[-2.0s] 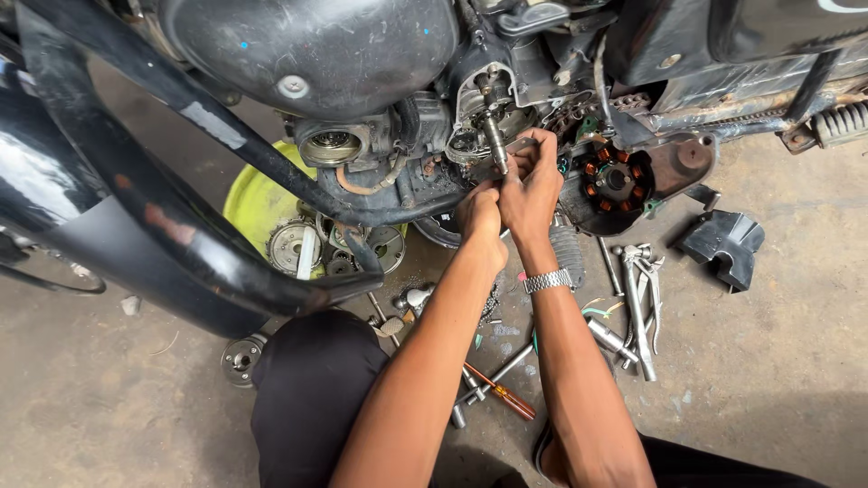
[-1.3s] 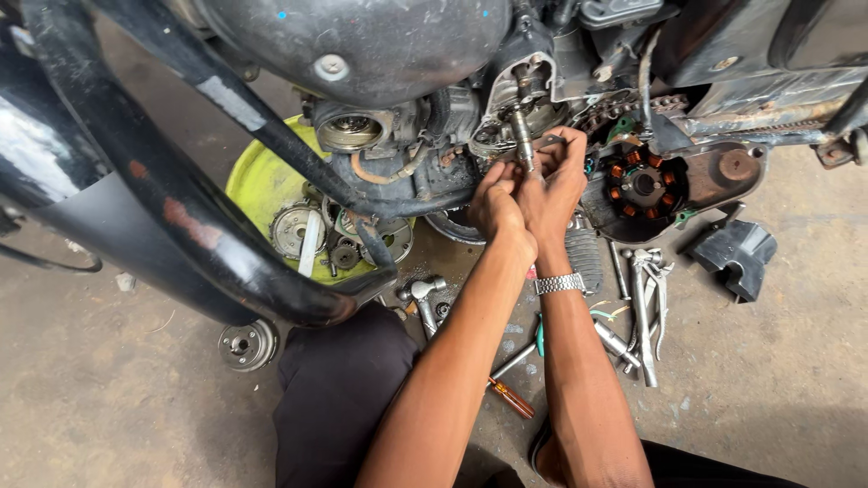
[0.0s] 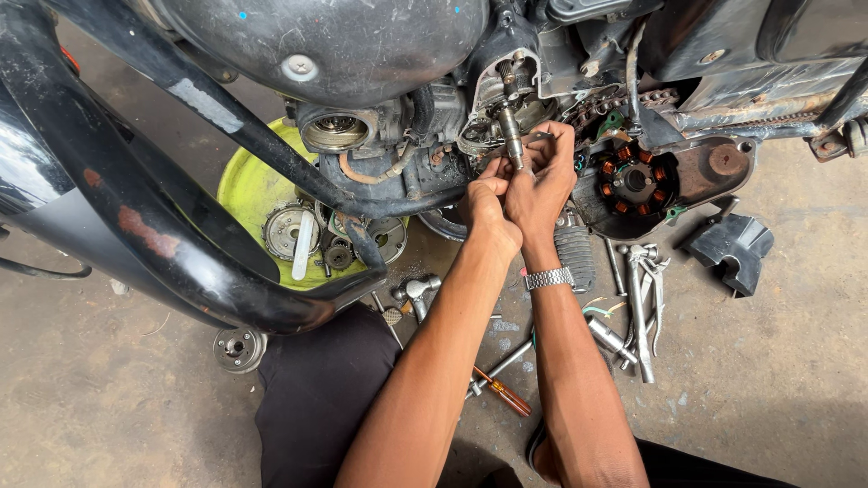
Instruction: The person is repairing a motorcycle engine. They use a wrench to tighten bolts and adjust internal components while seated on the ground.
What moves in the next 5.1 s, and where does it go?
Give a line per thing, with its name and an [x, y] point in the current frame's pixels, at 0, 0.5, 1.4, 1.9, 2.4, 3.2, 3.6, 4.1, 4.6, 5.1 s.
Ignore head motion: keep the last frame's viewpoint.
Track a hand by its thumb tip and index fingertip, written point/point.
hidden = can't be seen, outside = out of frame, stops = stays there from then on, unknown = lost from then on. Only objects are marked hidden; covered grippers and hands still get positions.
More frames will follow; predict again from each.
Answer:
left hand: [507, 180]/[504, 153] [511, 179]/[511, 151] [506, 181]/[508, 153] [498, 175]/[495, 143] [502, 186]/[508, 173] [508, 178]/[513, 156] [507, 177]/[514, 155] [509, 177]/[514, 153] [508, 181]/[511, 151] [511, 204]/[511, 178]
right hand: [522, 153]/[536, 133] [524, 154]/[538, 130] [525, 155]/[539, 135] [529, 145]/[549, 134] [526, 151]/[533, 151] [520, 152]/[528, 148] [523, 151]/[527, 144] [520, 148]/[525, 144] [517, 151]/[523, 143] [529, 150]/[539, 147]

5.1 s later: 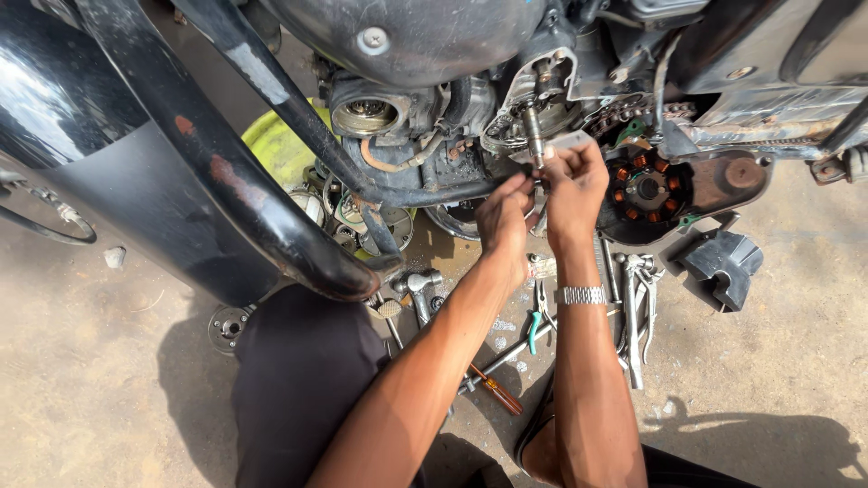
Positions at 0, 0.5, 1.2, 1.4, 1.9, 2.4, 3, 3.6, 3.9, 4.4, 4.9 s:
flat metal scraper blade: [564, 144] [571, 207] [502, 368] [513, 294] [528, 188] [547, 150] [548, 150] stops
left hand: [520, 202]/[522, 177] [551, 191]/[558, 176] [603, 286]/[628, 212] [550, 167]/[550, 149] [464, 130]/[463, 84] [438, 134]/[445, 102] [439, 133]/[451, 105] [435, 130]/[455, 99] [435, 130]/[458, 98] [435, 126]/[462, 98] [439, 127]/[469, 104]
right hand: [544, 149]/[554, 147] [562, 226]/[569, 214] [545, 373]/[504, 356] [516, 327]/[510, 310] [524, 185]/[529, 189] [533, 167]/[540, 150] [539, 170]/[543, 151] [538, 165]/[542, 148] [538, 163]/[543, 148] [536, 157]/[542, 146] [538, 156]/[547, 144]

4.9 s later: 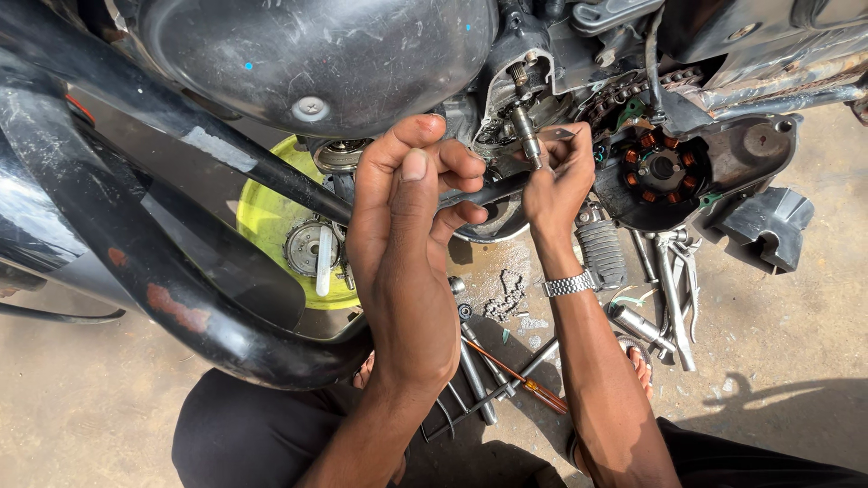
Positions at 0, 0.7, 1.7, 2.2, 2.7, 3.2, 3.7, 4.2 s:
flat metal scraper blade: [552, 134] [553, 136] [556, 138] [552, 140] [558, 139] [585, 188] [598, 245] [733, 225]
left hand: [412, 164]/[441, 132] [418, 165]/[447, 137] [423, 168]/[453, 148] [427, 171]/[457, 149] [429, 172]/[455, 152] [543, 216]/[549, 191] [581, 249]/[581, 226] [543, 199]/[577, 203]
right hand: [540, 148]/[547, 135] [546, 159]/[548, 140] [541, 152]/[548, 140] [544, 163]/[546, 144] [540, 151]/[549, 139] [574, 197]/[594, 183] [626, 245]/[618, 234] [838, 229]/[823, 219]

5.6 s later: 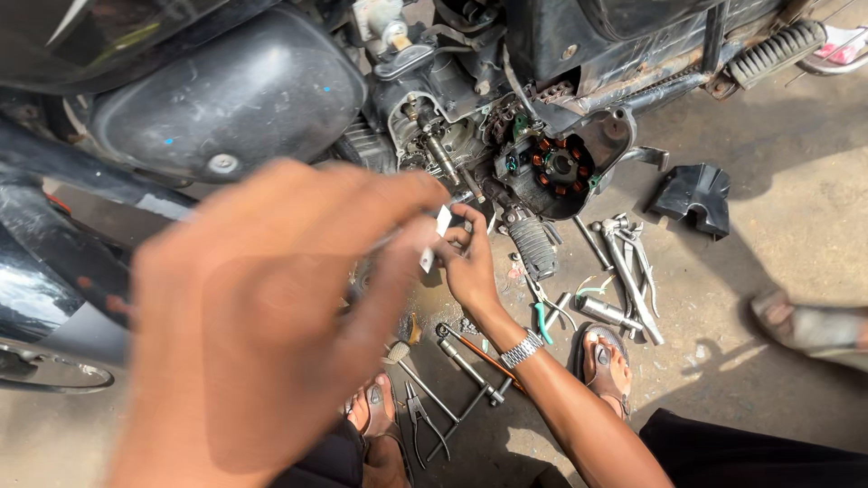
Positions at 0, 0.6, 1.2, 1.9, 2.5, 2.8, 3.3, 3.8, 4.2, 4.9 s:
flat metal scraper blade: [435, 239] [447, 188] [432, 189] hidden hidden [444, 262] [406, 240] [434, 220] [428, 237] [389, 215]
left hand: [412, 230]/[407, 190] [334, 161]/[316, 149] [335, 162]/[319, 155] [340, 163]/[320, 161] [344, 170]/[325, 167] [343, 181]/[329, 167] [363, 261]/[373, 231] [334, 201]/[331, 192] [324, 196]/[305, 186] [333, 227]/[310, 173]
right hand: [435, 242]/[452, 210] [440, 197]/[440, 189] [433, 199]/[435, 188] [428, 234]/[414, 209] [433, 261]/[416, 235] [417, 256]/[418, 246] [417, 257]/[431, 233] [435, 222]/[445, 207] [440, 222]/[435, 218] [409, 207]/[405, 207]

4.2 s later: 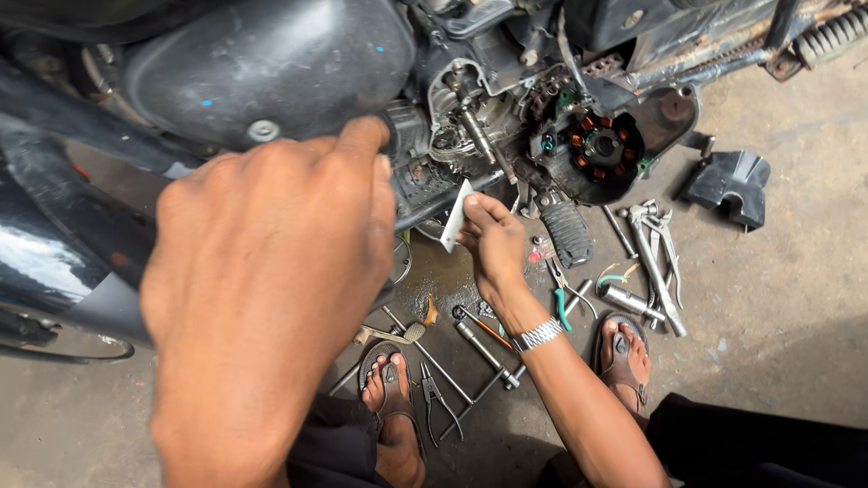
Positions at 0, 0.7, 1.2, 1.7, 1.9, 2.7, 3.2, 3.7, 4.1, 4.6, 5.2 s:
flat metal scraper blade: [456, 216] [415, 191] [413, 189] [449, 195] [441, 203] [442, 182] [446, 181] [470, 222] [469, 200] [432, 181] [428, 184]
left hand: [375, 166]/[353, 155] [380, 202]/[353, 141] [396, 198]/[367, 135] [411, 192]/[378, 135] [414, 194]/[380, 136] [423, 182]/[389, 127] [421, 176]/[385, 135] [432, 176]/[384, 162] [426, 180]/[386, 148] [413, 201]/[389, 138] [424, 187]/[394, 133]
right hand: [469, 200]/[463, 196] [436, 184]/[431, 183] [430, 179]/[428, 179] [454, 175]/[451, 177] [451, 175]/[450, 178] [447, 177]/[449, 179] [449, 185]/[450, 181] [475, 248]/[455, 222] [469, 208]/[470, 196] [452, 173]/[455, 176] [454, 174]/[456, 174]

